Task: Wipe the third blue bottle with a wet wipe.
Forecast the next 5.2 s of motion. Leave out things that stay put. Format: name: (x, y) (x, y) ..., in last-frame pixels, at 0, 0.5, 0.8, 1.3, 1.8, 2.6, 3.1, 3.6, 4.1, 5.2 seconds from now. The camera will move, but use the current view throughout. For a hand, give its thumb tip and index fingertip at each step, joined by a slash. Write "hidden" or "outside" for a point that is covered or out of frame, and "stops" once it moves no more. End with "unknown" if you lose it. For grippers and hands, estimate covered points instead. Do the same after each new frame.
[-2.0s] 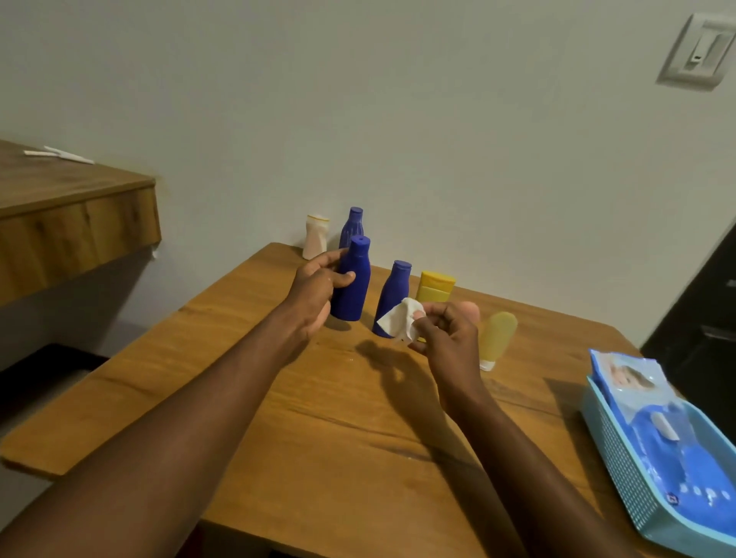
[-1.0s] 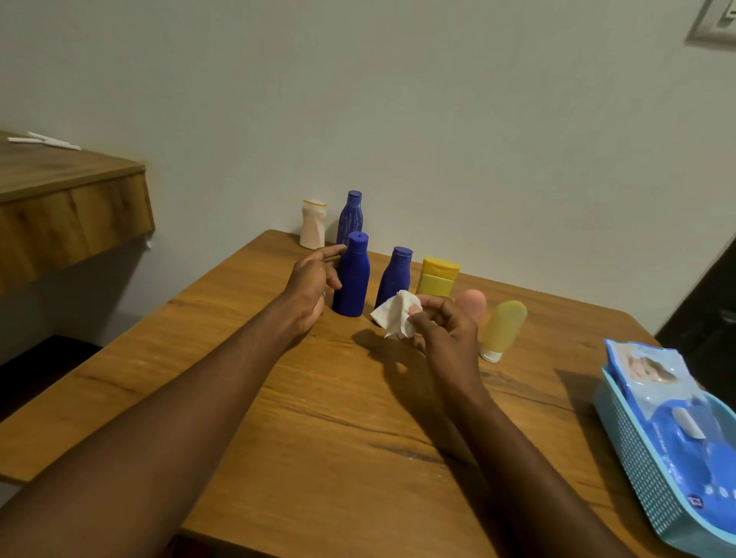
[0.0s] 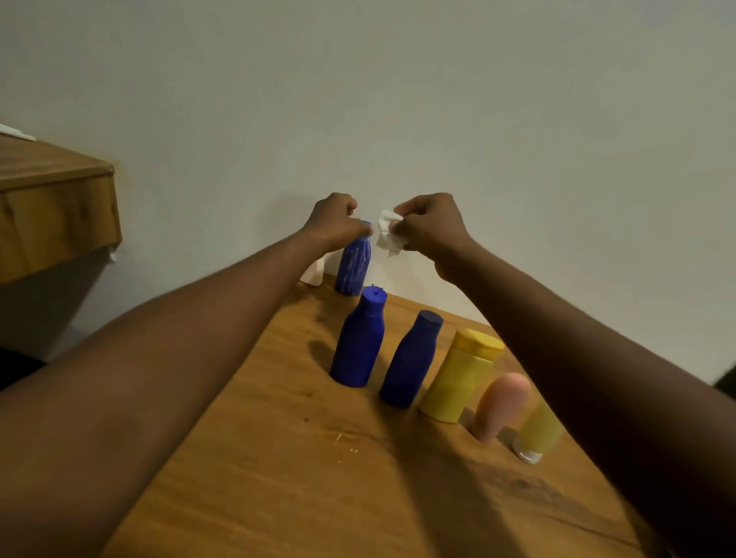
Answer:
blue bottle: (354, 265) (351, 262) (340, 223) (336, 306) outside outside outside outside outside outside
white wet wipe: (390, 232) (382, 241) (388, 214) (390, 199) (470, 404) outside (412, 484) (423, 484) (418, 525) (437, 461)
left hand: (369, 228)/(353, 205) (359, 233)/(356, 235) (360, 187)/(351, 186) (365, 179)/(359, 179) (453, 374)/(434, 367) (420, 411)/(406, 414) (421, 416)/(410, 419) (411, 404)/(418, 406) (416, 406)/(416, 401) (414, 411)/(428, 409)
right hand: (398, 229)/(395, 221) (386, 231)/(387, 228) (400, 205)/(394, 201) (403, 175)/(385, 185) (477, 398)/(462, 360) outside/(395, 556) (415, 509)/(406, 465) (429, 503)/(425, 459) outside/(407, 504) (446, 484)/(440, 441)

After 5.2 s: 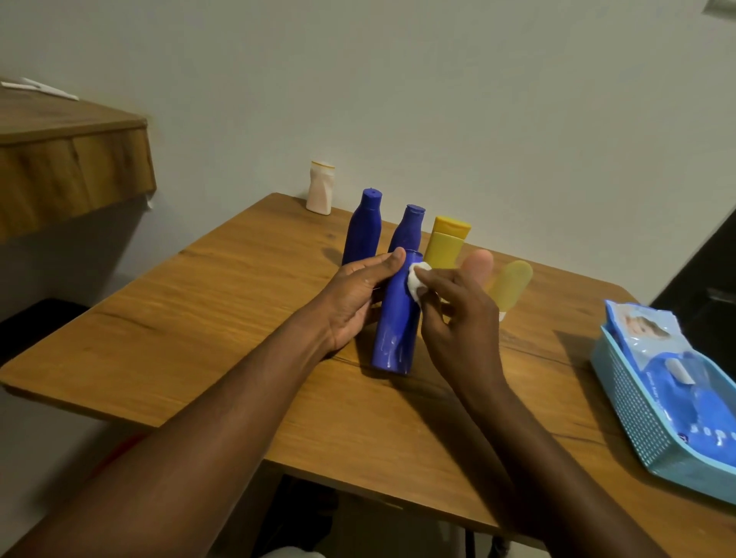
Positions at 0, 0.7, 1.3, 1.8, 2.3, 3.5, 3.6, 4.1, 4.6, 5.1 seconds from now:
white wet wipe: (416, 281) (397, 334) (388, 373) (391, 371) (415, 350) (439, 276) (439, 271) (445, 240) (438, 252) (429, 253)
left hand: (401, 256)/(413, 264) (390, 256)/(404, 266) (391, 257)/(403, 266) (390, 259)/(405, 270) (384, 251)/(400, 266) (407, 261)/(410, 245) (420, 274)/(423, 255) (420, 287)/(415, 246) (419, 285)/(418, 251) (417, 288)/(420, 256)
right hand: (423, 294)/(418, 267) (396, 372)/(386, 337) (385, 391)/(375, 369) (392, 395)/(379, 372) (415, 347)/(404, 335) (449, 267)/(445, 255) (449, 263)/(445, 250) (459, 227)/(450, 220) (455, 254)/(440, 232) (449, 255)/(426, 243)

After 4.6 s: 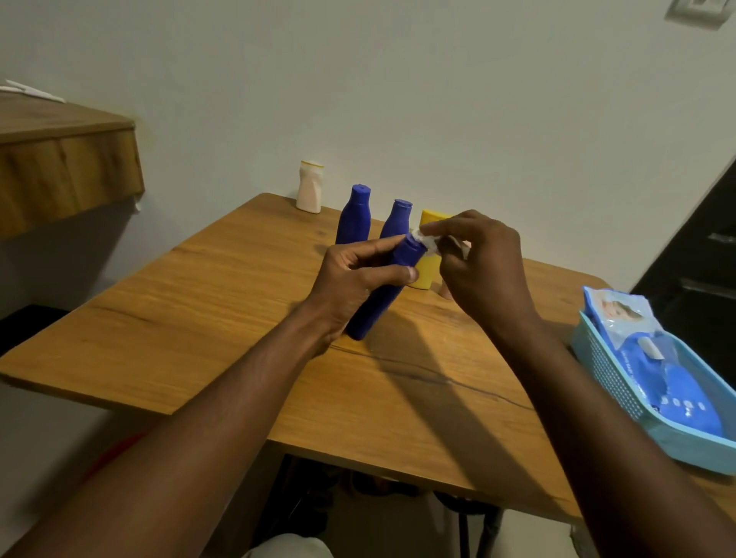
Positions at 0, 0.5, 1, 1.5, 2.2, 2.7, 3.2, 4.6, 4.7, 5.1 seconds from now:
blue bottle: (381, 293) (379, 295) (390, 287) (388, 288) (381, 290) (375, 290) (369, 275) (380, 285) (380, 285) (387, 288)
white wet wipe: (425, 240) (417, 241) (447, 248) (401, 296) (399, 339) (397, 339) (365, 329) (406, 302) (393, 301) (407, 299)
left hand: (408, 273)/(406, 241) (407, 275)/(409, 246) (392, 252)/(402, 241) (386, 254)/(396, 247) (379, 254)/(389, 250) (368, 254)/(379, 253) (358, 247)/(376, 249) (367, 251)/(369, 245) (367, 251)/(371, 245) (375, 254)/(379, 246)
right hand: (442, 242)/(426, 221) (436, 242)/(414, 232) (466, 237)/(458, 220) (404, 294)/(400, 275) (402, 332)/(395, 318) (402, 327)/(395, 313) (380, 356)/(363, 327) (416, 303)/(405, 286) (400, 308)/(391, 287) (414, 292)/(406, 278)

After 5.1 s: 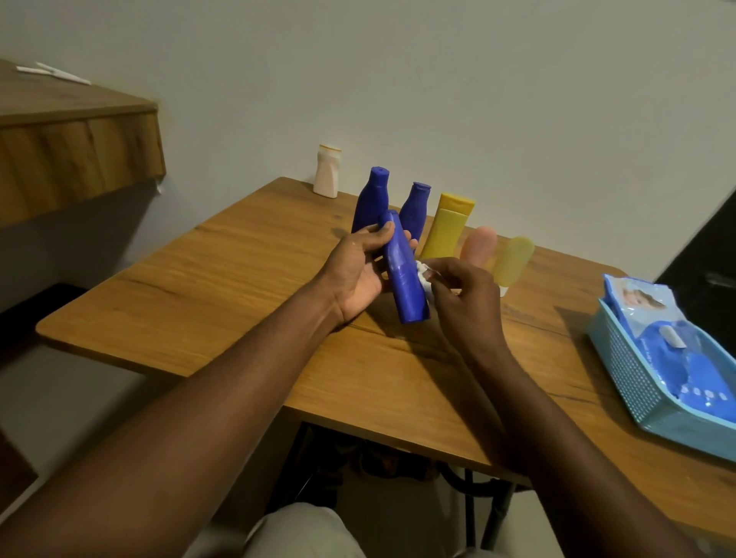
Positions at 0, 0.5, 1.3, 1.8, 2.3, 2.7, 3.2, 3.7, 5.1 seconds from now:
blue bottle: (404, 269) (409, 277) (411, 282) (400, 271) (383, 265) (385, 270) (374, 254) (373, 269) (402, 274)
white wet wipe: (424, 280) (418, 263) (428, 242) (425, 250) (387, 310) (399, 270) (383, 279) (402, 285) (437, 234)
left hand: (393, 235)/(397, 228) (402, 240)/(408, 234) (408, 241)/(418, 233) (398, 224)/(418, 231) (395, 214)/(404, 228) (399, 218)/(416, 236) (371, 222)/(381, 242) (366, 231)/(377, 250) (416, 227)/(421, 233)
right hand: (432, 273)/(424, 259) (427, 259)/(420, 245) (433, 231)/(428, 229) (437, 237)/(432, 228) (392, 295)/(389, 283) (406, 257)/(401, 243) (391, 301)/(380, 279) (409, 292)/(402, 271) (445, 210)/(434, 209)

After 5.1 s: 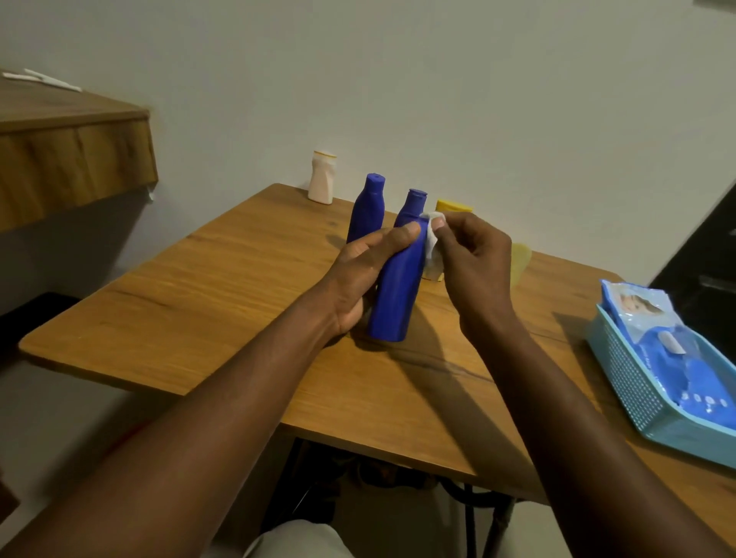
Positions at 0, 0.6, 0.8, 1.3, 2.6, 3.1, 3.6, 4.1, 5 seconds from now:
white wet wipe: (435, 242) (455, 231) (445, 249) (435, 235) (418, 315) (408, 311) (412, 292) (410, 277) (397, 315)
left hand: (413, 235)/(418, 240) (424, 261)/(425, 239) (422, 259)/(424, 238) (421, 251)/(432, 245) (417, 252)/(423, 238) (421, 255)/(423, 235) (423, 256)/(421, 240) (423, 236)/(402, 235) (427, 247)/(401, 243)
right hand: (442, 218)/(431, 216) (447, 222)/(433, 219) (442, 233)/(429, 226) (442, 220)/(432, 208) (425, 303)/(422, 301) (407, 304)/(413, 301) (419, 285)/(423, 276) (418, 268)/(427, 258) (396, 316)/(406, 315)

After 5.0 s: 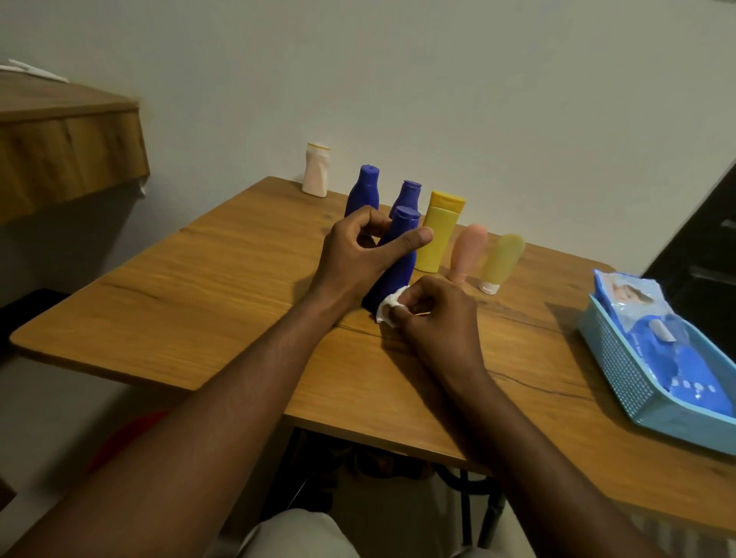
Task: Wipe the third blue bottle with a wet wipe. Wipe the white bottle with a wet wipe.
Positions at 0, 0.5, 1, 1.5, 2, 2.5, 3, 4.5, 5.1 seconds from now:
blue bottle: (393, 267) (374, 254) (313, 196) (312, 193) (314, 201) stops
white wet wipe: (392, 306) (390, 260) (329, 205) (327, 197) (330, 205) (332, 200) (342, 150) (334, 127) (328, 93)
white bottle: (316, 169) (316, 169) (316, 169) (316, 169) (316, 169) (316, 169) (316, 169) (311, 164) (276, 132)
left hand: (421, 238)/(396, 234) (398, 228)/(384, 214) (332, 168)/(316, 152) (332, 166)/(313, 156) (335, 174)/(312, 164) (327, 187)/(312, 167) (286, 147)/(288, 139) (324, 166)/(305, 143) (287, 125)/(274, 84)
right hand: (391, 306)/(401, 306) (395, 252)/(400, 242) (337, 188)/(339, 180) (341, 192)/(340, 175) (343, 195)/(342, 183) (346, 189)/(344, 180) (356, 136)/(351, 126) (343, 113)/(334, 107) (343, 76)/(329, 69)

